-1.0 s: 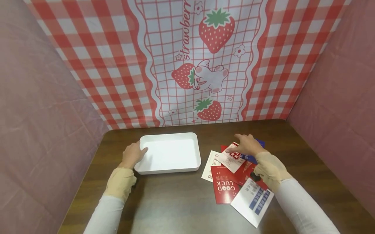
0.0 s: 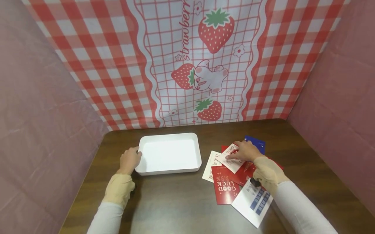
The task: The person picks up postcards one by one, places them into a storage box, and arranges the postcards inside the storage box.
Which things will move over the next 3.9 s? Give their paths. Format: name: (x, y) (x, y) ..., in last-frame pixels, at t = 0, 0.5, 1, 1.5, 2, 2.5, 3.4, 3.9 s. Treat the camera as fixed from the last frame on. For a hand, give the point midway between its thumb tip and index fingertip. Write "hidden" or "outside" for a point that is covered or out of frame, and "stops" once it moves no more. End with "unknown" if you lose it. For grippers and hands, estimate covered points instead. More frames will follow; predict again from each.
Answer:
right hand: (233, 149) (233, 151) (235, 154) (235, 153) (238, 151) (240, 149) (244, 145) (244, 142)

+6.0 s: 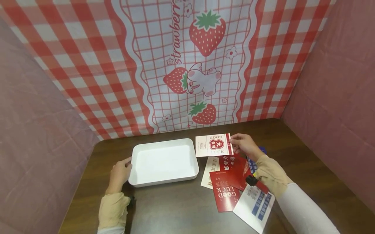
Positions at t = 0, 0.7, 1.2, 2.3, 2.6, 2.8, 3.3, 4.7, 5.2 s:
cream Good Luck postcard with red emblem: (214, 145) (204, 143) (197, 146) (177, 154) (174, 159) (172, 160) (169, 161) (168, 164) (168, 164)
right hand: (232, 140) (222, 139) (215, 140) (194, 147) (190, 151) (188, 153) (188, 155) (193, 153) (201, 148)

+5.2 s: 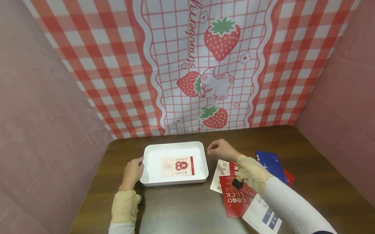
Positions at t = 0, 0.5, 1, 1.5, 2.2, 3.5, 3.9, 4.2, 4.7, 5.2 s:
right hand: (211, 151) (222, 148) (228, 146) (236, 147) (247, 150) (261, 158) (264, 159) (264, 160) (265, 159) (268, 156)

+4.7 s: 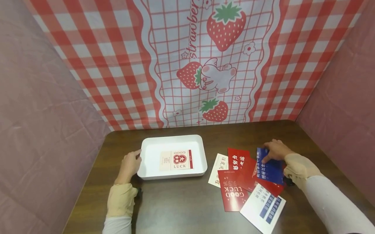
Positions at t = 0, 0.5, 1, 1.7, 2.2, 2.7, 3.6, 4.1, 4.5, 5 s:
blue postcard with white text: (270, 165) (270, 167) (269, 167) (265, 164) (259, 158) (253, 151) (240, 140) (231, 138) (226, 139) (222, 137)
right hand: (265, 155) (268, 152) (271, 149) (269, 146) (265, 140) (263, 136) (257, 132) (250, 131) (243, 133) (240, 132)

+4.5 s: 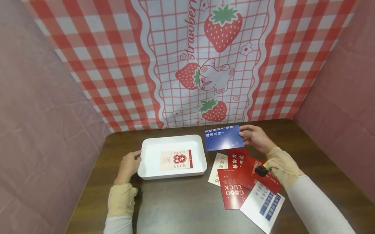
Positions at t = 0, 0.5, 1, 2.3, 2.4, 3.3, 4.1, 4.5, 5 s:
blue postcard with white text: (224, 138) (220, 136) (212, 137) (193, 143) (191, 144) (181, 153) (174, 157) stops
right hand: (241, 131) (238, 131) (232, 131) (212, 138) (210, 139) (199, 146) (193, 148) (202, 145) (215, 141)

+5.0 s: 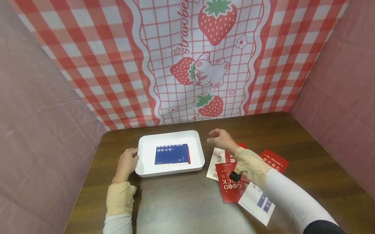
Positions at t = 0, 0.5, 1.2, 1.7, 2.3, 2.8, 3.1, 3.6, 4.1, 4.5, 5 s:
red Be Myself postcard: (272, 163) (272, 163) (272, 163) (272, 163) (272, 163) (272, 163) (264, 168) (261, 167) (262, 165) (260, 162) (265, 161)
right hand: (212, 137) (225, 137) (239, 141) (244, 144) (255, 146) (265, 152) (267, 157) (268, 159) (268, 157) (268, 150) (269, 142)

